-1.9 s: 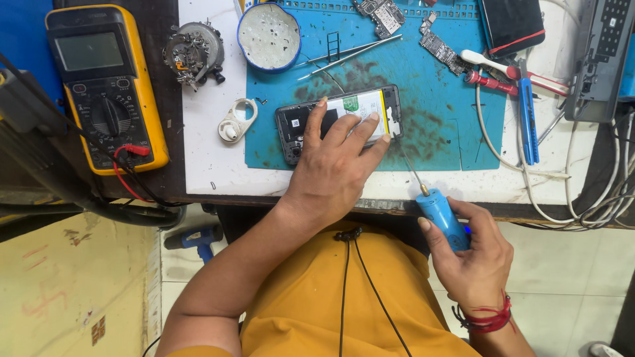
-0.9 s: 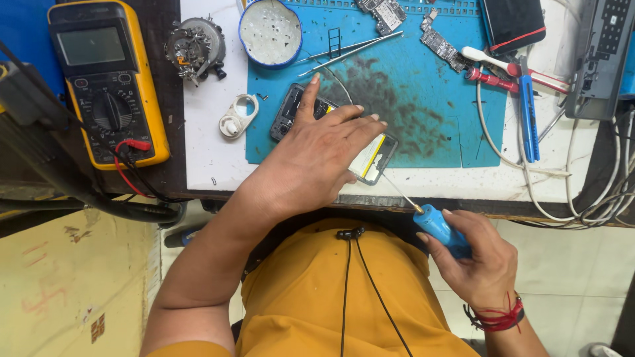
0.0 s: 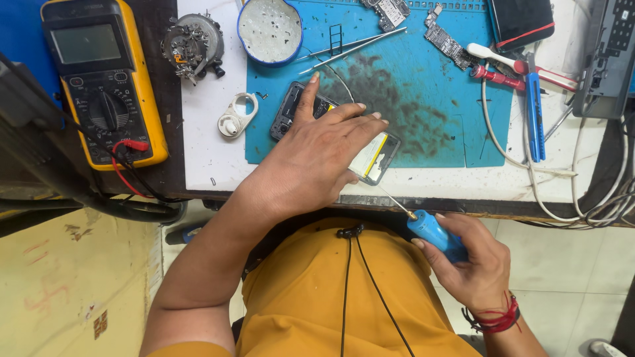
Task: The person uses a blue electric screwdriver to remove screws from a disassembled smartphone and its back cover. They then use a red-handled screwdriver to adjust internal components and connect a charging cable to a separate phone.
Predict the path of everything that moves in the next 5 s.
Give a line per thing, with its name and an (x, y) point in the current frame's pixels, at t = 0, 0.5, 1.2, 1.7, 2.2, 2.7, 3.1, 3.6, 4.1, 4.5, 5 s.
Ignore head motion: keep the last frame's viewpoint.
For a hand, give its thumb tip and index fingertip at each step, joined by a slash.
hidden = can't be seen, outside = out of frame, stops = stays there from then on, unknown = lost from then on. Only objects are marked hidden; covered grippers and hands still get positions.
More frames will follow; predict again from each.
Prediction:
disassembled smartphone: (335, 134) (336, 134) (336, 134) (336, 134) (336, 134) (335, 134) (336, 134) (339, 138) (350, 140) stops
blue electric screwdriver: (438, 236) (442, 234) (432, 241) (431, 242) (424, 243) (440, 239) (440, 240) (433, 243) (414, 212) (386, 223) (395, 213)
blue utility knife: (535, 111) (535, 111) (535, 111) (535, 111) (535, 111) (535, 111) (535, 111) (535, 111) (535, 111) (536, 89) (442, 221)
right hand: (421, 242)/(443, 217) (424, 239)/(447, 217) (415, 247)/(437, 223) (414, 247)/(437, 223) (407, 249)/(430, 226) (422, 241)/(446, 222) (421, 243)/(445, 221) (418, 251)/(434, 228) (420, 246)/(435, 206) (535, 126)/(550, 112) (463, 220)/(455, 217)

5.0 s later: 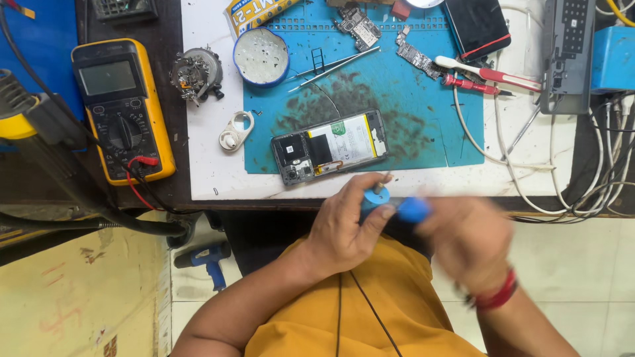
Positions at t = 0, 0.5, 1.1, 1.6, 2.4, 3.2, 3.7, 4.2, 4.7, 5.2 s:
disassembled smartphone: (329, 147) (329, 147) (329, 147) (329, 147) (329, 147) (342, 139) (348, 145) (369, 121) (362, 112) (360, 115)
blue electric screwdriver: (373, 206) (380, 207) (362, 208) (349, 238) (342, 203) (406, 192) (417, 216) (399, 213) (390, 213) (391, 212)
blue utility knife: (417, 210) (535, 145) (518, 110) (451, 101) stops
left hand: (390, 210)/(385, 178) (389, 218)/(387, 190) (373, 221)/(370, 198) (360, 260)/(365, 233) (362, 214)/(347, 161) (344, 219)/(300, 152) (330, 169)/(327, 100) (343, 184)/(320, 104) (350, 189)/(315, 104) (349, 190)/(316, 107)
right hand: (438, 210)/(430, 207) (521, 181)/(512, 195) (510, 135)/(509, 135) (407, 238)/(405, 224) (396, 243)/(400, 204) (401, 177)/(386, 164) (412, 211)/(413, 184) (384, 220)/(406, 194) (376, 220)/(394, 196) (378, 221)/(395, 194)

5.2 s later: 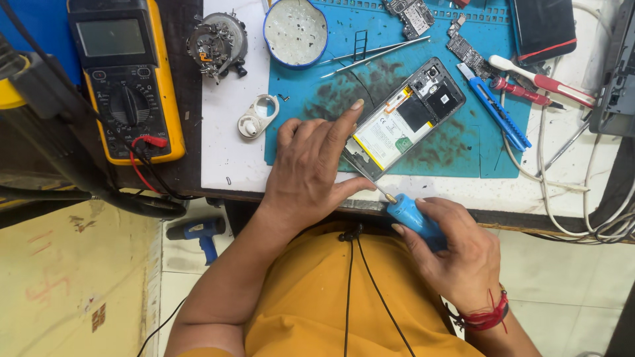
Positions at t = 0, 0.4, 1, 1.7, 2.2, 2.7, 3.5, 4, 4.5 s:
disassembled smartphone: (403, 119) (404, 116) (406, 118) (409, 120) (412, 119) stops

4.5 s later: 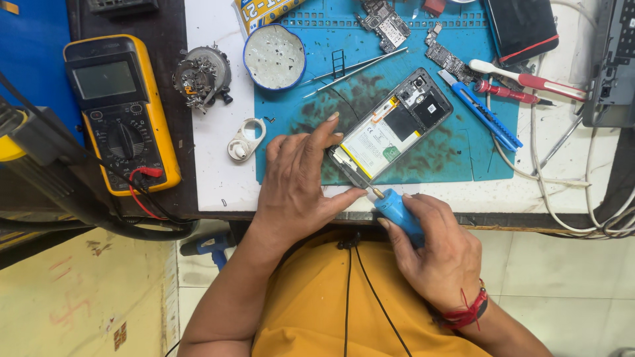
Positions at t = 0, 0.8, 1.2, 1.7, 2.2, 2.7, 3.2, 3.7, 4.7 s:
disassembled smartphone: (390, 128) (386, 128) (388, 127) (388, 128) (389, 128) (386, 128) (395, 128) (396, 131) (374, 134)
blue electric screwdriver: (399, 216) (397, 217) (398, 219) (401, 220) (421, 235) (436, 245) (477, 230) (499, 174) (500, 202)
left hand: (363, 196)/(332, 116) (364, 198)/(330, 116) (364, 197)/(331, 116) (363, 198)/(332, 118) (364, 197)/(333, 118) (362, 197)/(331, 117) (365, 192)/(341, 116) (358, 178)/(358, 105) (424, 180)/(427, 145)
right hand: (386, 224)/(409, 199) (383, 224)/(405, 200) (386, 227)/(404, 201) (389, 229)/(406, 203) (412, 246)/(425, 218) (424, 254)/(439, 226) (457, 232)/(482, 207) (478, 178)/(512, 156) (478, 205)/(505, 183)

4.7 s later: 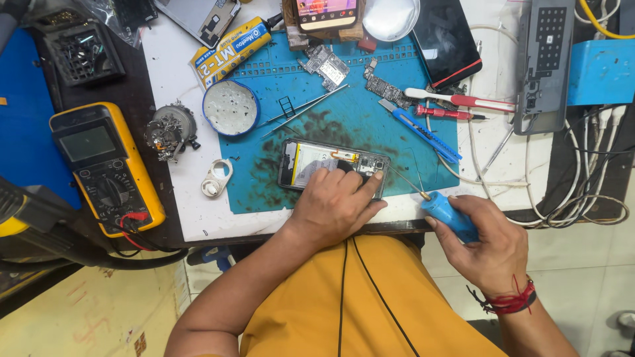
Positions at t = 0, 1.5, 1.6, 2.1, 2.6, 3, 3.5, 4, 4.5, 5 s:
disassembled smartphone: (334, 169) (335, 170) (334, 170) (335, 169) (335, 176) (349, 172) (341, 181) (339, 173) (340, 161) (340, 161)
blue electric screwdriver: (449, 217) (443, 220) (441, 220) (447, 227) (454, 230) (482, 234) (429, 237) (548, 102) (567, 25) outside
gray phone back cover: (545, 66) (545, 66) (545, 66) (545, 66) (545, 66) (545, 66) (545, 66) (545, 66) (545, 66) (595, 56)
left hand: (382, 205)/(381, 175) (383, 206)/(381, 177) (383, 206)/(380, 177) (382, 212)/(368, 170) (342, 204)/(341, 149) (351, 203)/(318, 143) (359, 216)/(352, 166) (300, 183)/(312, 175) (332, 190)/(328, 188) (318, 200)/(313, 196)
right hand: (432, 221)/(453, 201) (427, 225)/(447, 204) (427, 227)/(446, 205) (429, 231)/(450, 209) (434, 232)/(461, 211) (466, 235)/(498, 216) (409, 241)/(429, 214) (516, 104)/(555, 103) (528, 43)/(574, 44) (625, 77)/outside

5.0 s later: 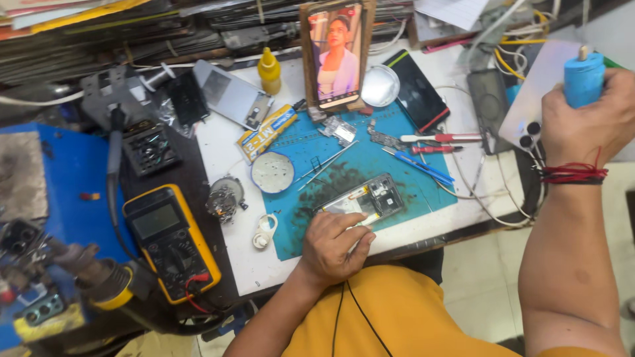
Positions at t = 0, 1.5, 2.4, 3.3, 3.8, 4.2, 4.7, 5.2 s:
blue electric screwdriver: (583, 83) (453, 238) (439, 236) (439, 234) (437, 236) (439, 238) (464, 206) (435, 234)
gray phone back cover: (541, 94) (374, 168) (357, 167) (353, 166) (351, 166) (349, 167) (372, 185) (378, 191)
left hand: (370, 235)/(365, 232) (332, 158)/(385, 137) (301, 170)/(367, 133) (295, 164)/(365, 137) (289, 168)/(363, 133) (293, 177)/(359, 135) (330, 206)/(378, 145) (346, 222)/(383, 162)
right hand: (565, 105)/(584, 93) (442, 246)/(456, 224) (428, 242)/(444, 219) (428, 241)/(444, 219) (424, 244)/(440, 221) (425, 247)/(441, 223) (439, 193)/(451, 185) (419, 219)/(421, 203)

